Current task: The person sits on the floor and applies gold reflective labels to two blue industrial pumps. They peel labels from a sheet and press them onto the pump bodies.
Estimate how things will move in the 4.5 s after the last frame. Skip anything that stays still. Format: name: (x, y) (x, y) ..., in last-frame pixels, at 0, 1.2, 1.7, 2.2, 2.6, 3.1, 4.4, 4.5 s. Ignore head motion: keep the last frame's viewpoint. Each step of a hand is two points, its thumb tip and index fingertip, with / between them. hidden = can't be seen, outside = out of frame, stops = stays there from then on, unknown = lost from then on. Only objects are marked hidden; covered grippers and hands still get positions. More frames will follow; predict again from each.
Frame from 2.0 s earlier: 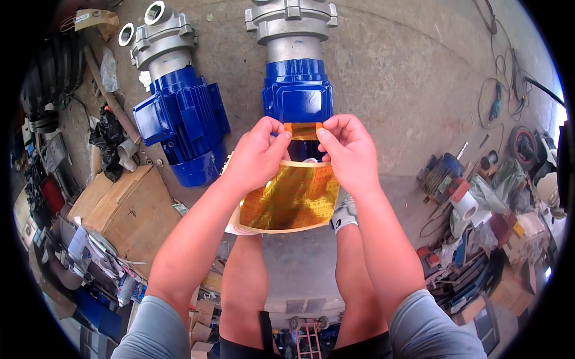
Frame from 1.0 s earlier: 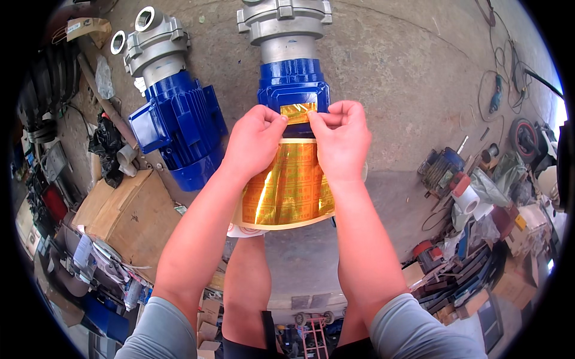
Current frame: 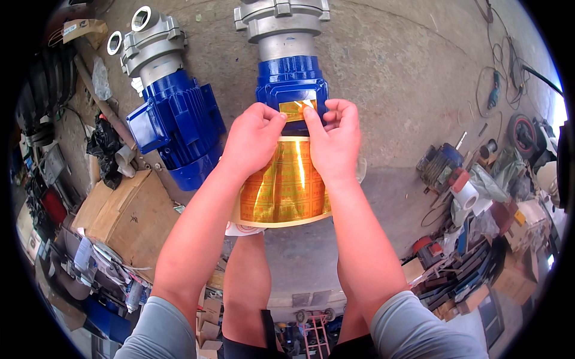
stack of gold and white sticker sheets: (284, 184) (258, 284) (262, 283) (263, 280) (263, 278) (190, 347) hidden hidden
left hand: (283, 115)/(277, 122) (321, 262)/(313, 253) (325, 257)/(317, 253) (329, 254)/(321, 249) (326, 252)/(319, 245) (85, 289)/(116, 294) unknown
right hand: (309, 111)/(329, 106) (283, 106)/(332, 95) (308, 100)/(321, 96) (321, 94)/(323, 96) (314, 101)/(325, 97) (424, 174)/(427, 148) unknown

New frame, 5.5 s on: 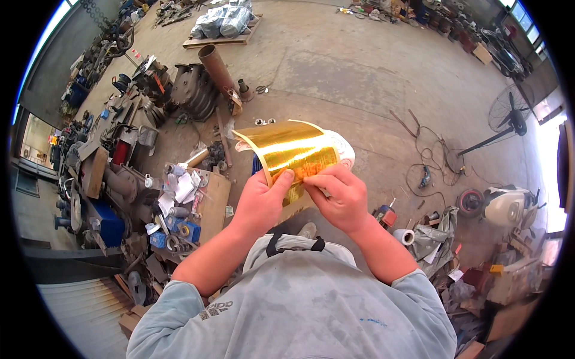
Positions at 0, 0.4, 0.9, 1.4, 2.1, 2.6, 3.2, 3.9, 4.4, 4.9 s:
stack of gold and white sticker sheets: (292, 160) (287, 168) (281, 166) (279, 173) (220, 212) (302, 220) (286, 214) (255, 196) (255, 183) (264, 170)
rectangular gold label: hidden hidden (284, 205) (305, 199) (337, 154) (311, 152) (291, 158) (258, 176) (258, 171) (263, 154)
left hand: (289, 171)/(300, 165) (284, 177)/(296, 170) (268, 165)/(280, 159) (248, 156)/(251, 143) (221, 158)/(231, 168) (295, 161)/(299, 158) (282, 163)/(279, 165) (252, 180)/(251, 180) (252, 171)/(251, 172) (258, 157)/(257, 158)
right hand: (309, 186)/(311, 179) (304, 192)/(306, 188) (300, 198)/(304, 194) (324, 202)/(327, 199) (350, 157)/(348, 159) (326, 154)/(323, 157) (303, 156)/(301, 160) (263, 175)/(265, 176) (266, 172)/(265, 172) (269, 159)/(267, 158)

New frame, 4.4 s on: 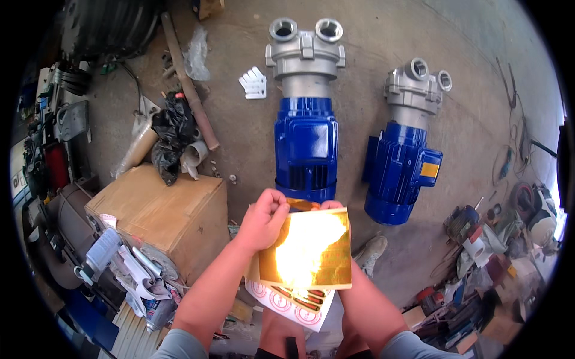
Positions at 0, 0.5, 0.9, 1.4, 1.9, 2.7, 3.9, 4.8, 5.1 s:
stack of gold and white sticker sheets: (304, 254) (322, 205) (326, 197) (328, 196) (327, 195) (294, 204) (280, 310) (285, 328) (293, 342)
rectangular gold label: (303, 205) (312, 143) (312, 139) (311, 140) (311, 140) (301, 137) (313, 141) (308, 142) (308, 142)
left hand: (285, 205)/(281, 205) (295, 152)/(293, 156) (296, 148)/(293, 153) (295, 149)/(292, 153) (294, 148)/(291, 153) (260, 160)/(257, 163) (240, 273)/(237, 274) (249, 296)/(246, 296) (235, 319)/(236, 317)
right hand: (328, 207)/(324, 208) (336, 167)/(327, 160) (339, 159)/(331, 150) (336, 158)/(331, 145) (330, 154)/(334, 140) (296, 139)/(334, 135) (313, 129)/(328, 136) (312, 135)/(340, 134) (388, 230)/(383, 228)

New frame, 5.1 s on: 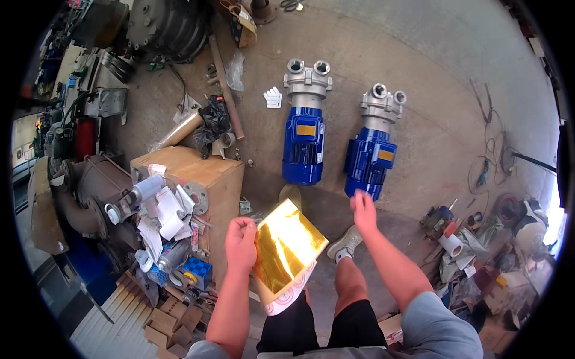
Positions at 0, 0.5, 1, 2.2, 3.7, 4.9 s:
stack of gold and white sticker sheets: (286, 250) outside hidden hidden hidden hidden
left hand: (251, 223)/(251, 223) outside unknown
right hand: (357, 194)/(354, 195) outside/(396, 358) unknown

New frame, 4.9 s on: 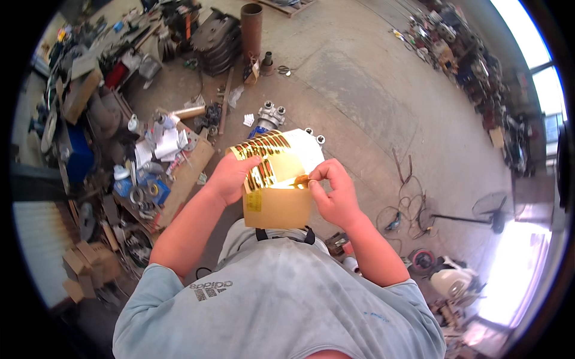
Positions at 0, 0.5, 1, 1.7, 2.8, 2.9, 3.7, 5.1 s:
stack of gold and white sticker sheets: (277, 175) (194, 196) (250, 208) (242, 178) (234, 170) (234, 171) (233, 172) (246, 192)
narrow gold arrow sticker: (302, 180) (285, 141) (275, 155) (248, 168) (244, 165) stops
left hand: (259, 158)/(266, 151) (197, 207)/(180, 199) (257, 217)/(248, 214) (258, 174)/(253, 174) (249, 166)/(253, 167) (249, 166)/(253, 167) (249, 166)/(252, 167) (251, 190)/(251, 191)
right hand: (313, 183)/(317, 179) (297, 137)/(298, 135) (278, 150)/(279, 149) (253, 165)/(255, 165) (245, 162)/(246, 160) (245, 162)/(246, 160) (244, 162)/(245, 160) (246, 166)/(238, 155)

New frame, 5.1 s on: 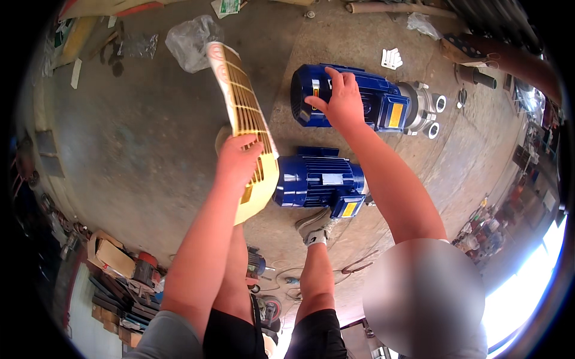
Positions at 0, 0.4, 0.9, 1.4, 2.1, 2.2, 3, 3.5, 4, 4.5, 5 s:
stack of gold and white sticker sheets: (246, 130) (204, 131) (184, 245) hidden hidden hidden hidden hidden hidden (164, 323) (231, 218)
narrow gold arrow sticker: hidden hidden hidden hidden hidden hidden hidden hidden hidden outside (294, 268)
left hand: (259, 144)/(256, 139) (205, 163)/(210, 146) (166, 283)/(165, 258) unknown
right hand: (309, 101)/(329, 69) (311, 109)/(323, 71) (343, 155)/(347, 159) unknown

